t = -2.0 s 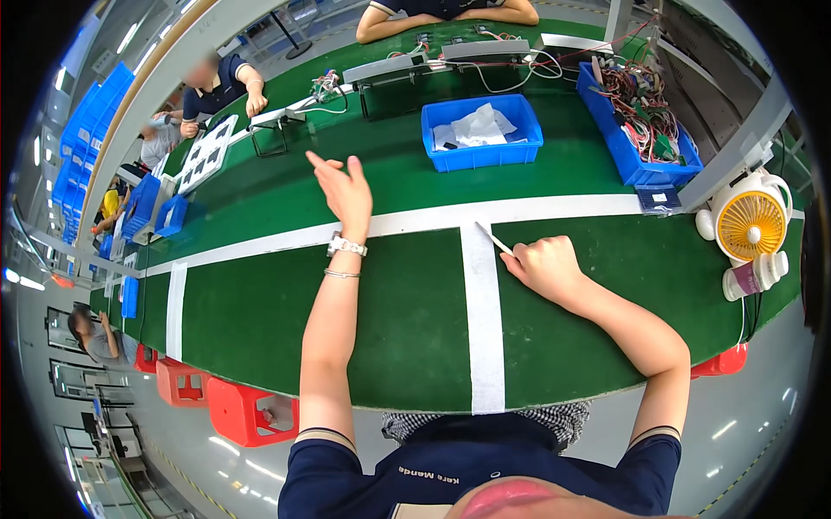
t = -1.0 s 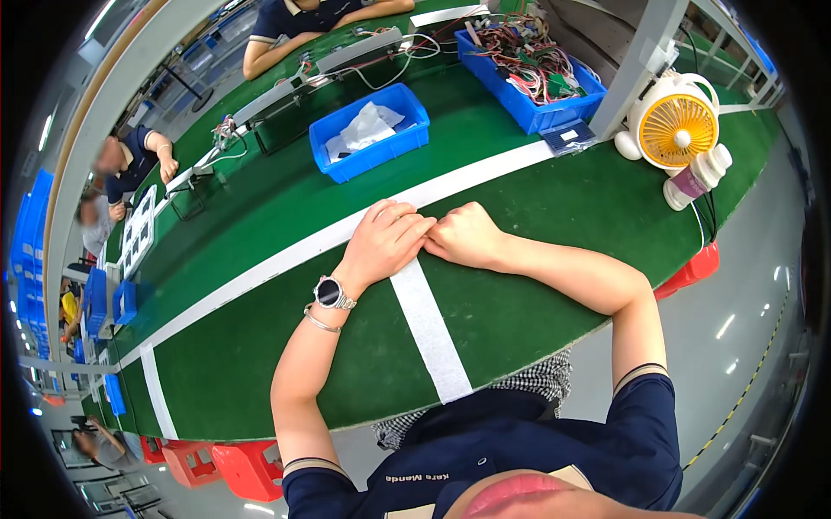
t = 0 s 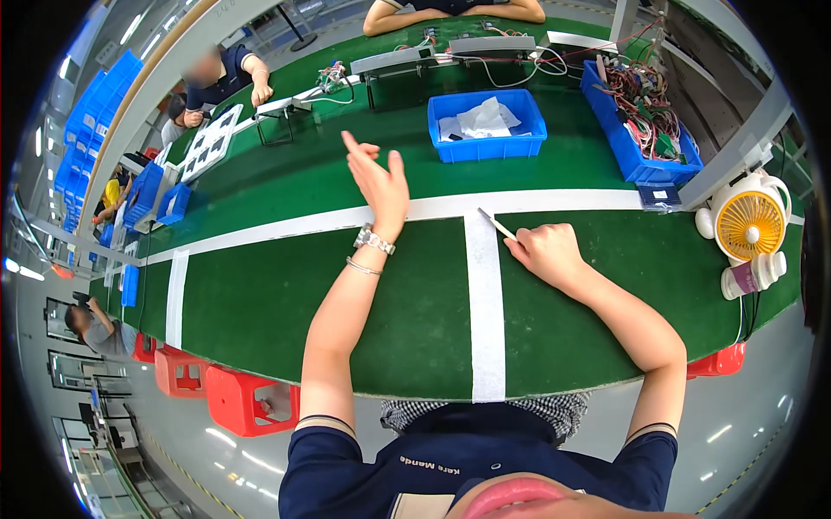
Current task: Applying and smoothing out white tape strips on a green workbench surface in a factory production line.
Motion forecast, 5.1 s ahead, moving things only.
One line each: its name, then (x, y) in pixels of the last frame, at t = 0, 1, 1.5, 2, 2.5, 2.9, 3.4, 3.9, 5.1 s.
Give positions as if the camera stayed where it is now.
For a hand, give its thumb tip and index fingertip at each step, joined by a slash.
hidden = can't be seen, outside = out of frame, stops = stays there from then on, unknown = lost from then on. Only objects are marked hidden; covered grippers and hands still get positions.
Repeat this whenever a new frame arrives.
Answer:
left hand: (395, 155)/(345, 134) (380, 150)/(352, 131) (454, 191)/(440, 198) (392, 151)/(404, 149) (353, 146)/(371, 158) (412, 156)/(417, 195) (451, 172)/(434, 190) (447, 175)/(450, 178) (456, 178)/(457, 183)

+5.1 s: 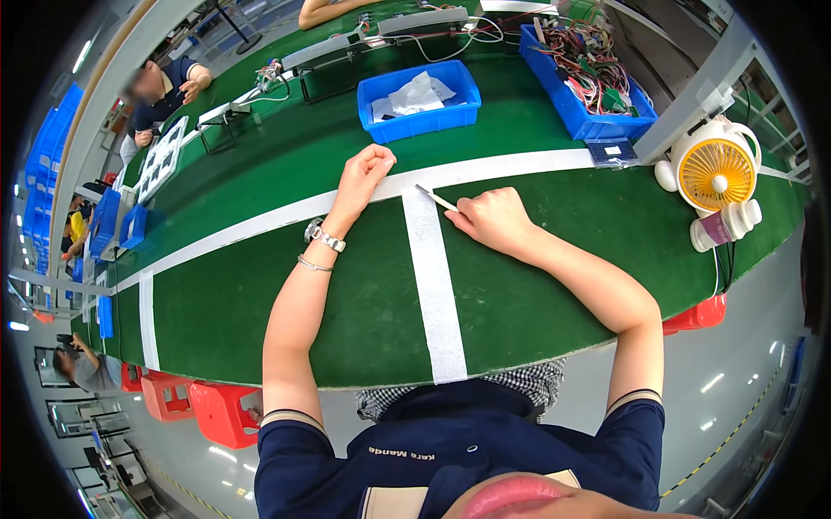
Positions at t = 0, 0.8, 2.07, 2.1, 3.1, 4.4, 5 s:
left hand: (392, 159)/(394, 163) (394, 162)/(397, 164) (363, 145)/(376, 146) (354, 140)/(369, 141) (352, 141)/(353, 180) (398, 170)/(391, 171) (395, 166)/(383, 185)

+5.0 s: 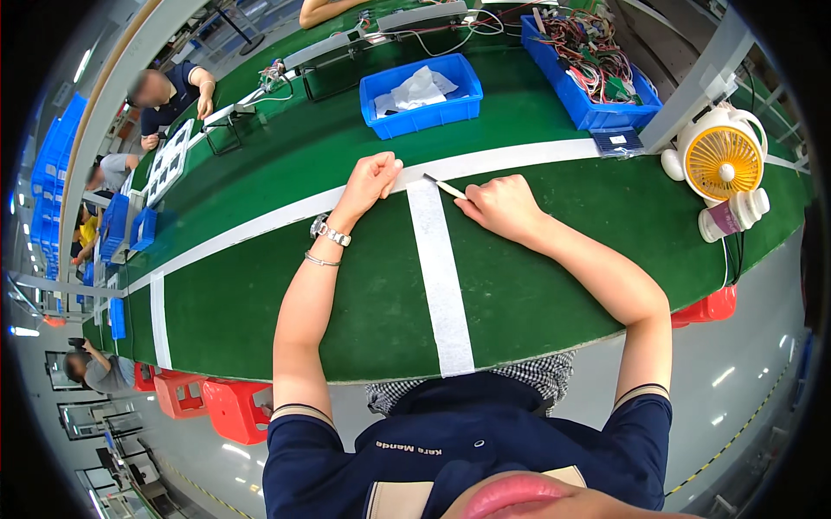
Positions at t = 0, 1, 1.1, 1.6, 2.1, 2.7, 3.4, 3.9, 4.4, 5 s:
small white brush with black tip: (449, 189) (494, 159) (492, 158) (487, 156) (483, 154) (500, 135) (494, 153) (496, 156) stops
left hand: (401, 161)/(390, 180) (401, 158)/(407, 168) stops
right hand: (460, 204)/(483, 205) (497, 153)/(496, 149) (493, 151)/(493, 149) (484, 156)/(487, 151) (479, 162)/(481, 158) (501, 131)/(493, 136) (491, 157)/(494, 159) (497, 169)/(499, 158) (493, 162)/(513, 164) (494, 167)/(509, 171)

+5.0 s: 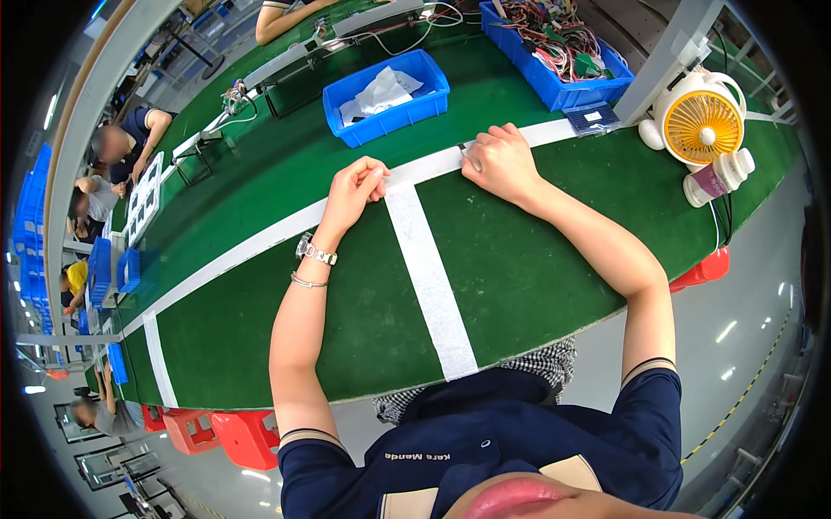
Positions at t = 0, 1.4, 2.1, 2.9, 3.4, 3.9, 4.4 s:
right hand: (469, 160)/(485, 162) (467, 157)/(478, 148) (482, 152)/(486, 151) (500, 149)/(499, 145) (485, 155)/(484, 149) (476, 162)/(474, 158) (470, 161)/(472, 154)

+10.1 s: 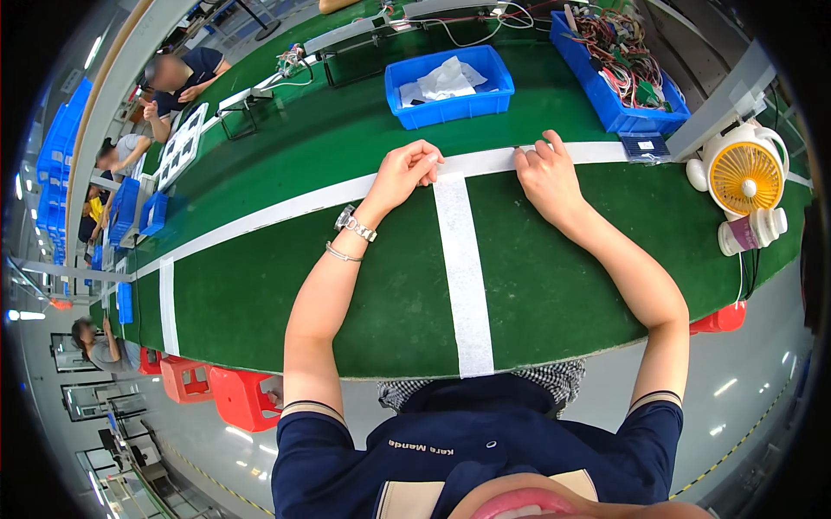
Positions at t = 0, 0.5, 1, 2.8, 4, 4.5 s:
small white brush with black tip: (523, 148) (523, 149) (524, 148) (548, 145) (525, 147) (527, 148)
right hand: (529, 167)/(528, 160) (528, 170)/(525, 161) (530, 166)/(525, 153) (553, 156)/(554, 159) (531, 162)/(533, 163) (532, 164)/(531, 163)

